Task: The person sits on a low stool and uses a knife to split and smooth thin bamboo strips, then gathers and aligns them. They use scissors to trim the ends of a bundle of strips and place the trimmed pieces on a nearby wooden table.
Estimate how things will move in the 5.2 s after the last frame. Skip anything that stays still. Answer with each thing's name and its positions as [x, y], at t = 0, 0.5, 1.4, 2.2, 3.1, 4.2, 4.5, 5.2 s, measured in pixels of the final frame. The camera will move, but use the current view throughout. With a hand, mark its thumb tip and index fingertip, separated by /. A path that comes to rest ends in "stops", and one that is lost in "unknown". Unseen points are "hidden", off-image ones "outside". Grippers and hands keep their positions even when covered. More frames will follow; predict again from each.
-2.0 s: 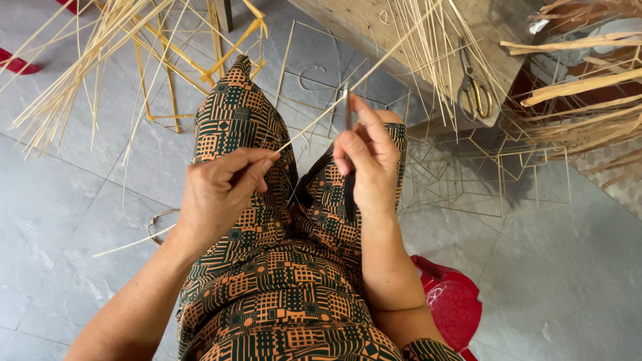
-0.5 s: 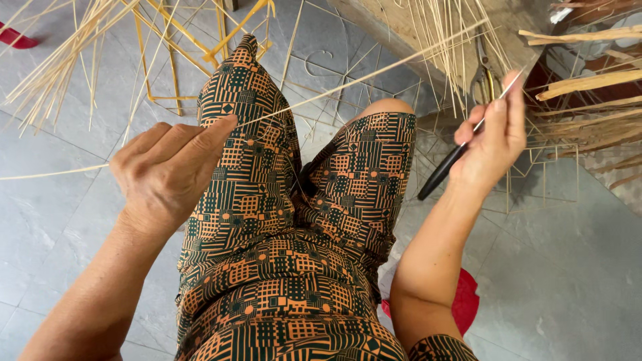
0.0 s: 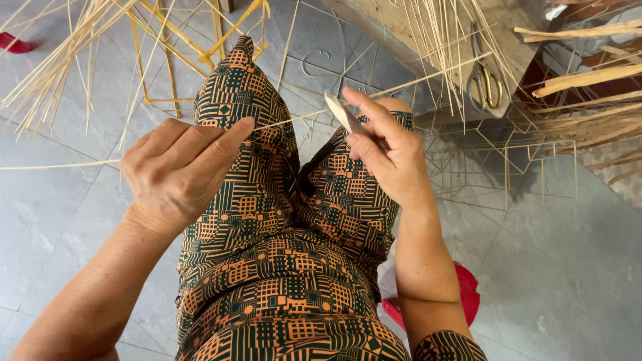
black-handled knife: [359, 135] [467, 129] [370, 146] [352, 149] [442, 145] [416, 128] [337, 161] [413, 138]
thin bamboo strip: [246, 131] [243, 124] [136, 103] [279, 153] [265, 155] [369, 101] [317, 117] [304, 115]
left hand: [231, 129]/[250, 116] [212, 134]/[219, 123] [164, 84]/[168, 74] [247, 171]/[254, 155] [246, 166]/[255, 162] [250, 161]/[264, 152] [269, 152]/[277, 143] [265, 151]/[274, 144]
right hand: [348, 137]/[351, 91] [494, 86]/[521, 60] [379, 117]/[371, 98] [347, 136]/[345, 117] [463, 116]/[473, 89] [423, 100]/[430, 65] [330, 155]/[353, 96] [420, 113]/[455, 76]

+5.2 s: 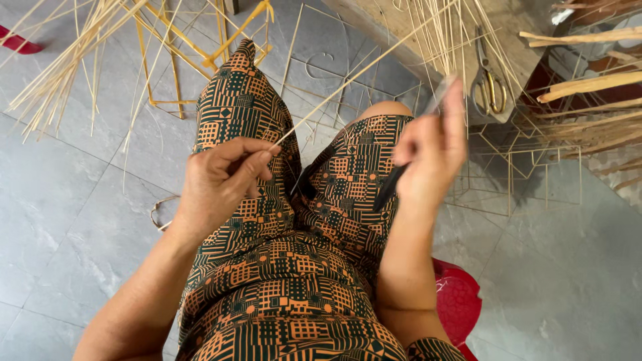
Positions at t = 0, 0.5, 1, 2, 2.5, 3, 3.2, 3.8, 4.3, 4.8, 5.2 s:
black-handled knife: [414, 143] [372, 120] [330, 158] [328, 146] [364, 124] [324, 148] [323, 142] [355, 130] [305, 151] [343, 129] [326, 152]
thin bamboo strip: [306, 118] [292, 130] [331, 98] [330, 114] [333, 117] [320, 109] [324, 110] [327, 109] [332, 97] [333, 102] [328, 103]
left hand: [267, 153]/[276, 147] [270, 145]/[272, 135] [283, 143]/[293, 130] [283, 158]/[287, 155] [283, 162]/[285, 159] [280, 153]/[282, 152] [285, 153]/[288, 155] [283, 156]/[287, 157] [276, 151]/[278, 144] [272, 159]/[281, 164] [266, 168]/[274, 172]
right hand: [421, 119]/[457, 83] [383, 113]/[395, 73] [328, 156]/[326, 107] [319, 142]/[316, 118] [356, 108]/[347, 94] [318, 147]/[313, 107] [315, 139]/[307, 115] [349, 107]/[342, 81] [296, 152]/[293, 124] [334, 112]/[331, 94] [317, 133]/[311, 114]

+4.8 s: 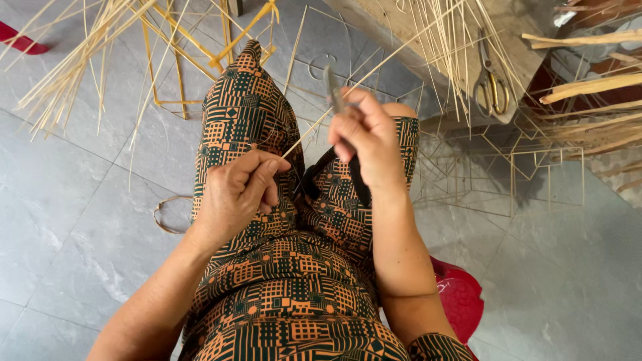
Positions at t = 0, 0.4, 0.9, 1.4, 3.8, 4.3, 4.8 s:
black-handled knife: [346, 132] [329, 155] [355, 158] [355, 159] [353, 157] [352, 170] [317, 158]
left hand: [275, 162]/[284, 167] [269, 170]/[277, 174] [148, 112]/[161, 100] outside unknown
right hand: [337, 115]/[334, 97] [320, 136]/[314, 117] [349, 129]/[340, 112] [350, 129]/[341, 115] [350, 128]/[341, 115] [352, 150]/[350, 104] [314, 143]/[317, 90]

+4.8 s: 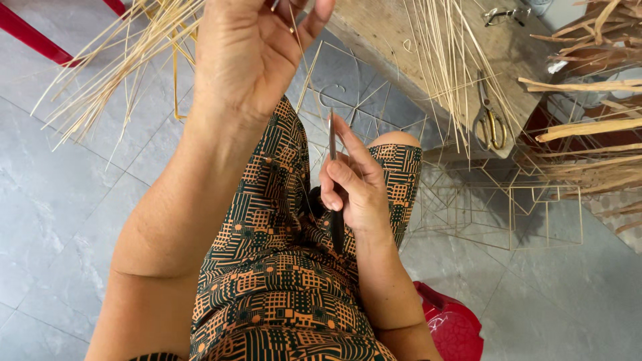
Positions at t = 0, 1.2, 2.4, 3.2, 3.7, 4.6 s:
black-handled knife: [334, 178] [352, 189] [422, 194] [410, 185] [360, 180] [358, 180]
thin bamboo strip: [292, 20] [349, 54] [110, 3] hidden hidden hidden
left hand: outside [344, 111]/[352, 104] [98, 27]/[128, 13] [137, 22]/[123, 10] [218, 27]/[213, 11] [237, 30]/[244, 37]
right hand: [333, 164]/[338, 118] [360, 162]/[358, 125] [458, 163]/[467, 146] [433, 147]/[437, 130] [357, 152]/[350, 138] [356, 151]/[352, 135]

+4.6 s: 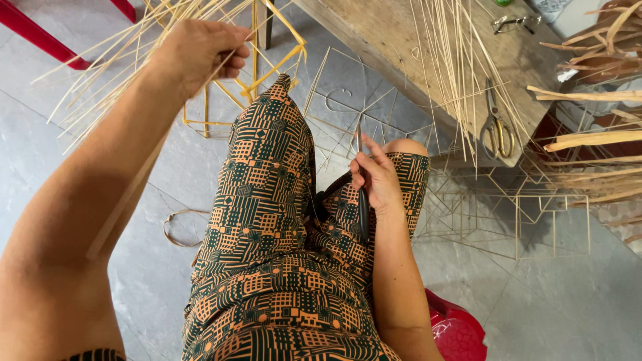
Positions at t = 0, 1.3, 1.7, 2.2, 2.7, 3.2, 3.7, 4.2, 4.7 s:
black-handled knife: [361, 183] [369, 182] [448, 182] [488, 192] [352, 194] [424, 170] [449, 169] [365, 194] [369, 180]
thin bamboo strip: [219, 68] [374, 151] [333, 183] [278, 171] [320, 178] [288, 193] [285, 194] [299, 170] [349, 155]
left hand: [238, 34]/[245, 41] [315, 185]/[324, 187] [271, 207]/[284, 208] [235, 199]/[246, 194] [300, 195]/[308, 186] [264, 208]/[274, 196] [246, 212]/[259, 199] [283, 187]/[290, 177] [300, 186]/[307, 182]
right hand: [359, 154]/[355, 137] [364, 170]/[362, 152] [454, 160]/[451, 144] [509, 165]/[530, 136] [343, 183]/[341, 154] [427, 149]/[423, 133] [460, 145]/[458, 131] [361, 185]/[363, 142] [362, 165]/[356, 148]

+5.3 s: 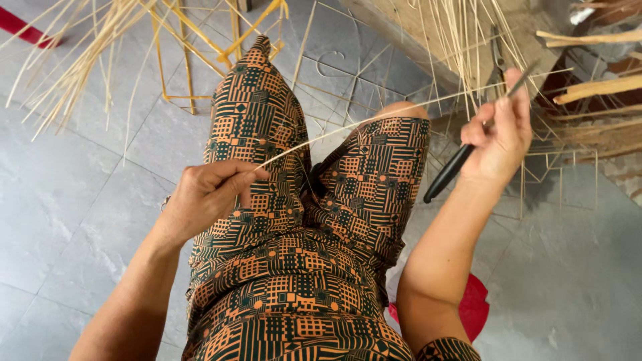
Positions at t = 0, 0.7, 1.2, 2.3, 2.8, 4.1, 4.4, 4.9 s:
black-handled knife: [476, 138] [376, 144] [414, 147] [386, 152] [416, 144] [367, 163] [433, 141] [377, 140]
thin bamboo strip: [356, 124] [354, 122] [333, 127] [286, 97] [307, 182] [354, 135] [322, 137] [365, 107]
left hand: [251, 173]/[266, 173] [293, 165]/[307, 164] [275, 164]/[286, 155] [275, 166]/[285, 156] [285, 192]/[297, 145] [334, 149]/[343, 147] [296, 154]/[307, 153] [277, 166]/[289, 161]
right hand: [504, 94]/[518, 68] [370, 134]/[364, 107] [404, 135]/[437, 72] [384, 140]/[392, 102] [413, 131]/[430, 92] [362, 147]/[354, 122] [428, 109]/[430, 76] [370, 117]/[365, 95]

